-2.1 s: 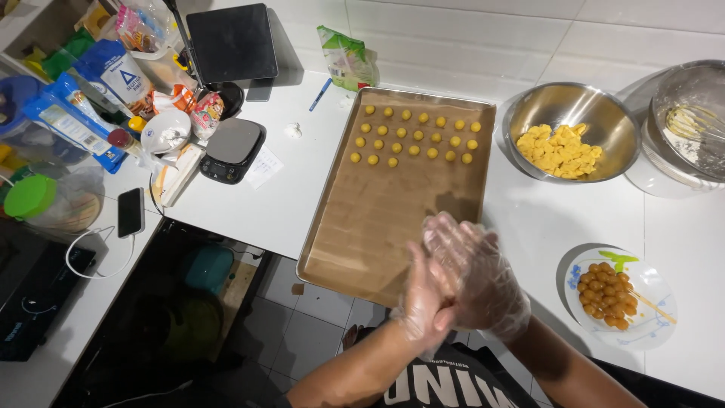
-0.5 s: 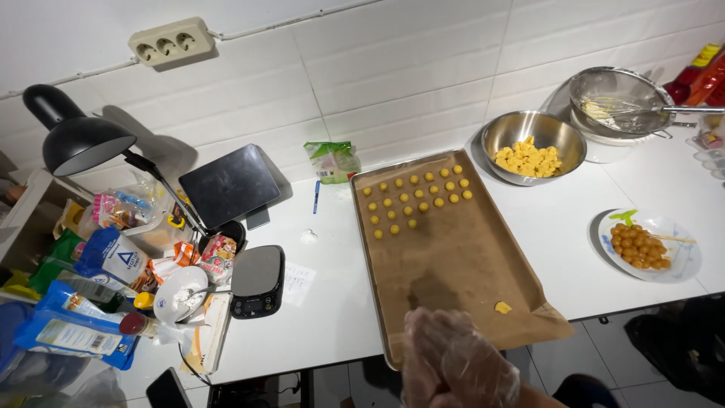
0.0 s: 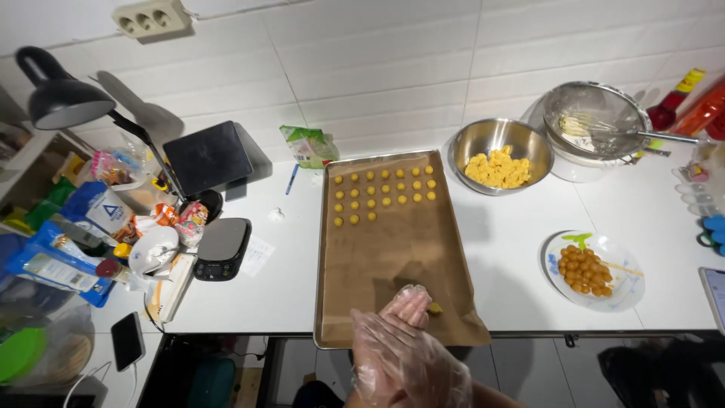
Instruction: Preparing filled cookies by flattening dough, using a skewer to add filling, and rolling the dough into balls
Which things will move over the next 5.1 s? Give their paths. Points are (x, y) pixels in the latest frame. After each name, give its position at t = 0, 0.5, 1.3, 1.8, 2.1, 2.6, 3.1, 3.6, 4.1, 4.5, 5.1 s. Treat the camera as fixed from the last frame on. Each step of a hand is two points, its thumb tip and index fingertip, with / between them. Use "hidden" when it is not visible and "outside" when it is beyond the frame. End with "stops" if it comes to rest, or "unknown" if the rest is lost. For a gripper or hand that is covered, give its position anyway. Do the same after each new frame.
round yellow dough ball: hidden hidden hidden hidden hidden (335, 295) (274, 270) (256, 248) (275, 230) (284, 227) (278, 225)
left hand: (384, 324)/(388, 302) (385, 326)/(396, 291) (270, 323)/(308, 293) (279, 361)/(298, 272) (299, 299)/(345, 258) (312, 301)/(325, 246) (263, 225)/(293, 202) (249, 210)/(271, 187) (273, 204)/(295, 187) (272, 197)/(298, 184) (251, 206)/(280, 180)
right hand: (403, 393)/(376, 319) (389, 403)/(381, 303) (310, 378)/(305, 298) (327, 379)/(317, 300) (409, 360)/(377, 258) (377, 343)/(368, 236) (297, 290)/(297, 243) (256, 257)/(259, 233) (272, 262)/(280, 222) (287, 255)/(287, 216) (274, 231)/(291, 208)

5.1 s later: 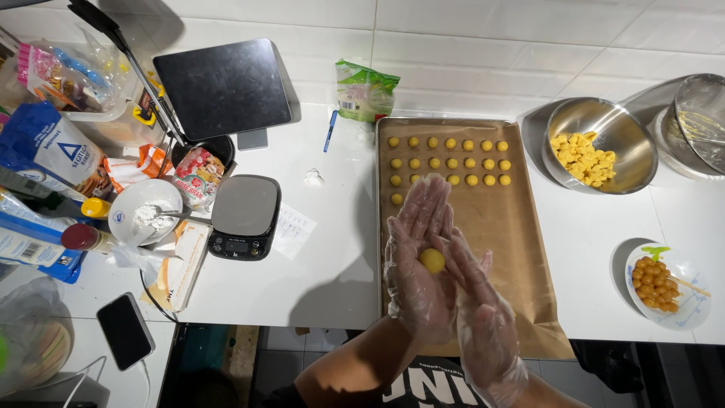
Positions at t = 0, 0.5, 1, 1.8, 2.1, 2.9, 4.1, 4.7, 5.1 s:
round yellow dough ball: (432, 261) (437, 270) (437, 274) (440, 273) (448, 271) (435, 279) (482, 223) (456, 196) (453, 198)
left hand: (390, 225)/(422, 183) (380, 225)/(439, 192) (379, 226)/(433, 191) (371, 231)/(428, 189) (377, 239)/(429, 188) (388, 238)/(432, 204) (338, 233)/(377, 214) (206, 334)/(242, 308) (207, 343)/(239, 334)
right hand: (486, 303)/(455, 239) (441, 291)/(461, 234) (443, 295)/(440, 250) (435, 288)/(442, 253) (437, 283)/(443, 253) (451, 303)/(461, 256) (485, 236)/(469, 220) (455, 203)/(449, 189) (453, 204)/(447, 191)

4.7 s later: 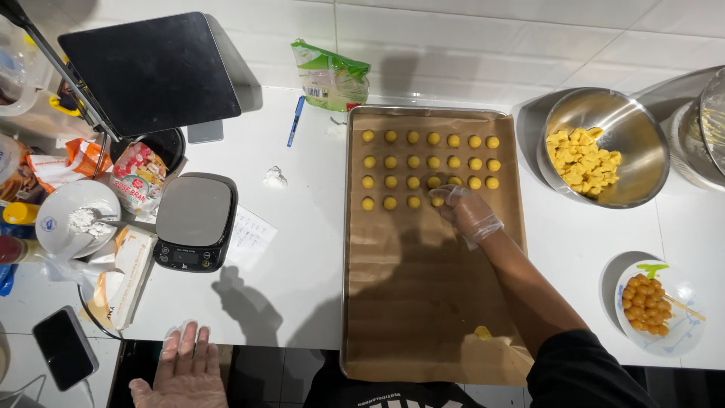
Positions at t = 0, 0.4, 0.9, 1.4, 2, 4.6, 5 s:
yellow dough piece: hidden hidden hidden hidden hidden (608, 212) outside
left hand: (133, 377)/(181, 340) (137, 384)/(180, 366) (139, 382)/(184, 361) (133, 388)/(179, 357) (136, 387)/(181, 358) (356, 368)/(353, 324) outside/(577, 367)
right hand: (436, 209)/(430, 192) (435, 208)/(429, 193) (433, 209)/(428, 193) (431, 219)/(445, 192) (422, 226)/(435, 196) (615, 228)/(603, 207) outside

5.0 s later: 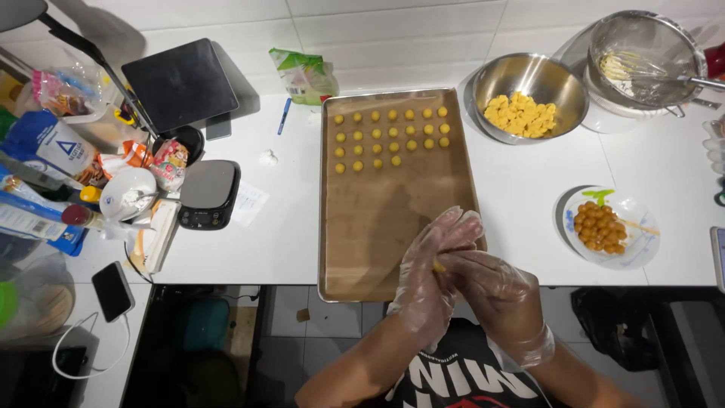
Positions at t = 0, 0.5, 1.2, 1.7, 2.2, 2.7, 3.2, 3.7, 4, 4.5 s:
yellow dough piece: (438, 266) (394, 316) (383, 345) (393, 331) (403, 316) (507, 296) (602, 277) (626, 273) (643, 263) (653, 268)
small yellow dough scrap: hidden hidden hidden (411, 294) (434, 278) (546, 267) (661, 234) (700, 231) (680, 228) (693, 230)
left hand: (434, 229)/(454, 211) (382, 277)/(415, 261) (361, 290)/(415, 278) (361, 285)/(420, 276) (397, 273)/(440, 255) (502, 256)/(556, 242) (607, 221)/(663, 212) (643, 217)/(705, 211) (621, 217)/(676, 216) (628, 214)/(693, 209)
right hand: (454, 273)/(444, 258) (406, 331)/(402, 316) (408, 310)/(404, 314) (388, 344)/(372, 330) (403, 364)/(409, 329) (495, 291)/(489, 276) (600, 261)/(588, 241) (610, 268)/(600, 250) (596, 283)/(592, 244) (612, 268)/(596, 248)

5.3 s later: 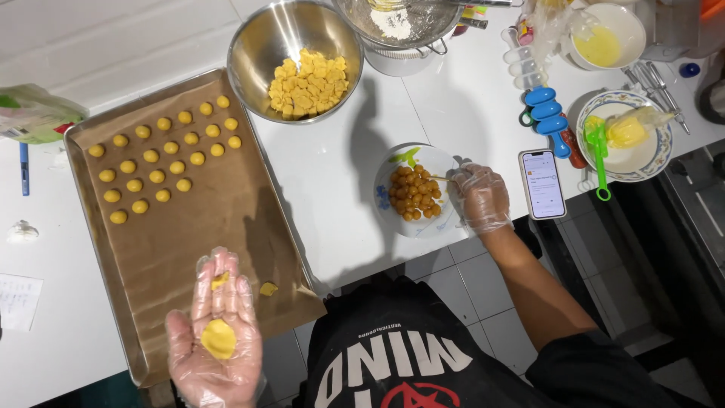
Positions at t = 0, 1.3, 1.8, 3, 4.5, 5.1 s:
yellow dough piece: (219, 339) (204, 349) (209, 338) (317, 270) (307, 321) outside
wooden skewer: (439, 178) (428, 217) (428, 217) hidden (433, 192) (433, 192)
amber filling ball: hidden hidden hidden (319, 265) (309, 317) (198, 404)
small yellow dough scrap: (220, 280) (200, 292) (206, 285) (340, 209) (322, 270) (238, 338)
left hand: (174, 312)/(207, 265) (157, 326)/(185, 278) (164, 319)/(190, 272) (270, 218)/(337, 184) (259, 282)/(320, 249) (145, 364)/(191, 339)
right hand: (452, 181)/(455, 174) (433, 220)/(438, 202) (443, 222)/(441, 221) (393, 246)/(350, 250) (350, 283)/(341, 254) (225, 347)/(206, 348)

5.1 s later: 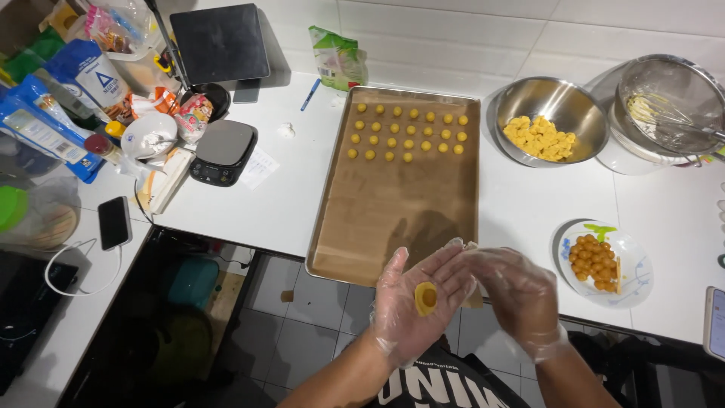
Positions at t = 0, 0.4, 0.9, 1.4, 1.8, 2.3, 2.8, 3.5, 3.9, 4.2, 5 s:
yellow dough piece: (426, 298) (347, 298) (307, 311) (269, 314) (259, 305) (273, 308) (299, 306) (345, 316) (388, 286) (453, 243) (498, 210)
amber filling ball: (429, 296) (350, 296) (310, 310) (272, 311) (259, 305) hidden hidden hidden hidden hidden hidden
small yellow dough scrap: (474, 269) (415, 276) (343, 308) (284, 307) (277, 301) hidden hidden hidden hidden hidden hidden
left hand: (404, 246)/(460, 246) (330, 250)/(380, 247) (297, 259)/(341, 259) (238, 269)/(295, 236) (226, 272)/(280, 230) (248, 271)/(305, 233) (274, 262)/(334, 232) (300, 263)/(349, 229) (363, 247)/(368, 202) (428, 247)/(433, 225) (495, 218)/(499, 203)
right hand: (471, 267)/(466, 258) (412, 287)/(418, 271) (341, 316)/(340, 299) (290, 316)/(286, 303) (286, 311)/(281, 290) (285, 318)/(277, 301) (306, 324)/(296, 301) (343, 322)/(348, 298) (388, 298)/(386, 271) (459, 252)/(456, 230) (493, 225)/(488, 207)

